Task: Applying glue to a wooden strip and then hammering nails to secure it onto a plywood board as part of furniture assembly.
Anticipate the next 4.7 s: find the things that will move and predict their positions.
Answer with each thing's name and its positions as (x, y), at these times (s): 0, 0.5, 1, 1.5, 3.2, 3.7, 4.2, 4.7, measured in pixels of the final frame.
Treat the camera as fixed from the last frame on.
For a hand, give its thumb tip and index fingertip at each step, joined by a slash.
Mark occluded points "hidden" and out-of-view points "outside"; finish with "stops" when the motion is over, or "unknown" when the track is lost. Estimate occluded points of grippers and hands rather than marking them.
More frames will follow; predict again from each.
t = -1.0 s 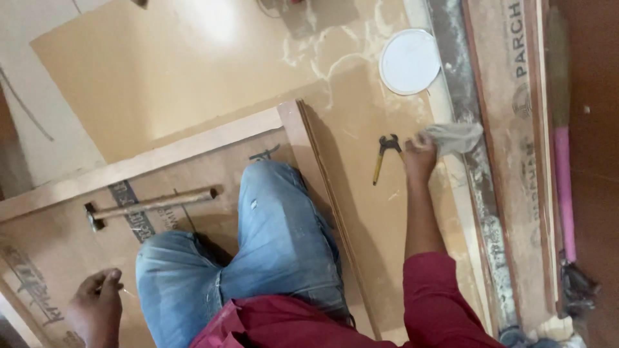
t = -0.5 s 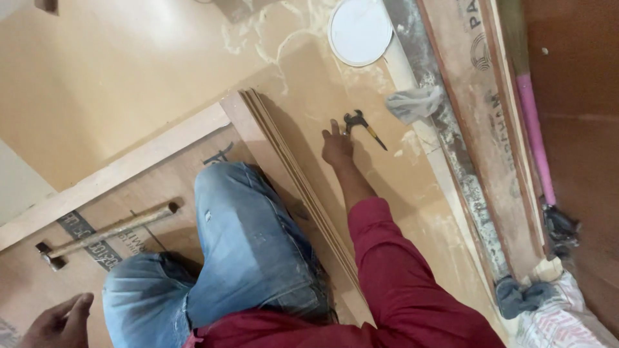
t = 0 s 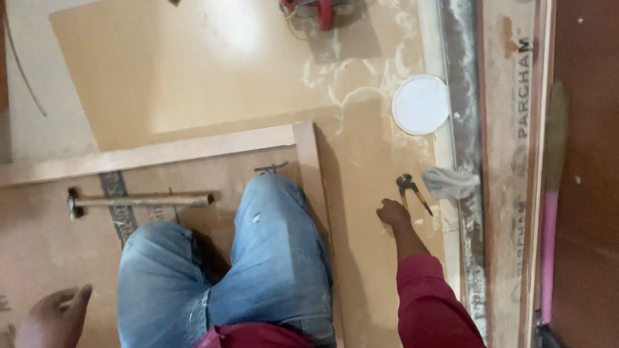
red power saw with white base plate: (317, 14) (317, 14) (317, 14) (317, 14) outside outside hidden hidden
ball-peen hammer with wooden handle: (135, 201) (89, 244) (48, 256) (81, 272) (81, 272) (81, 272) (81, 272) hidden
left hand: (89, 288)/(72, 298) (162, 217)/(156, 200) (111, 214)/(84, 213) (142, 217)/(81, 220) unknown
right hand: (378, 210)/(383, 201) (336, 185)/(343, 171) (181, 194)/(191, 158) (191, 200)/(204, 167) outside outside unknown

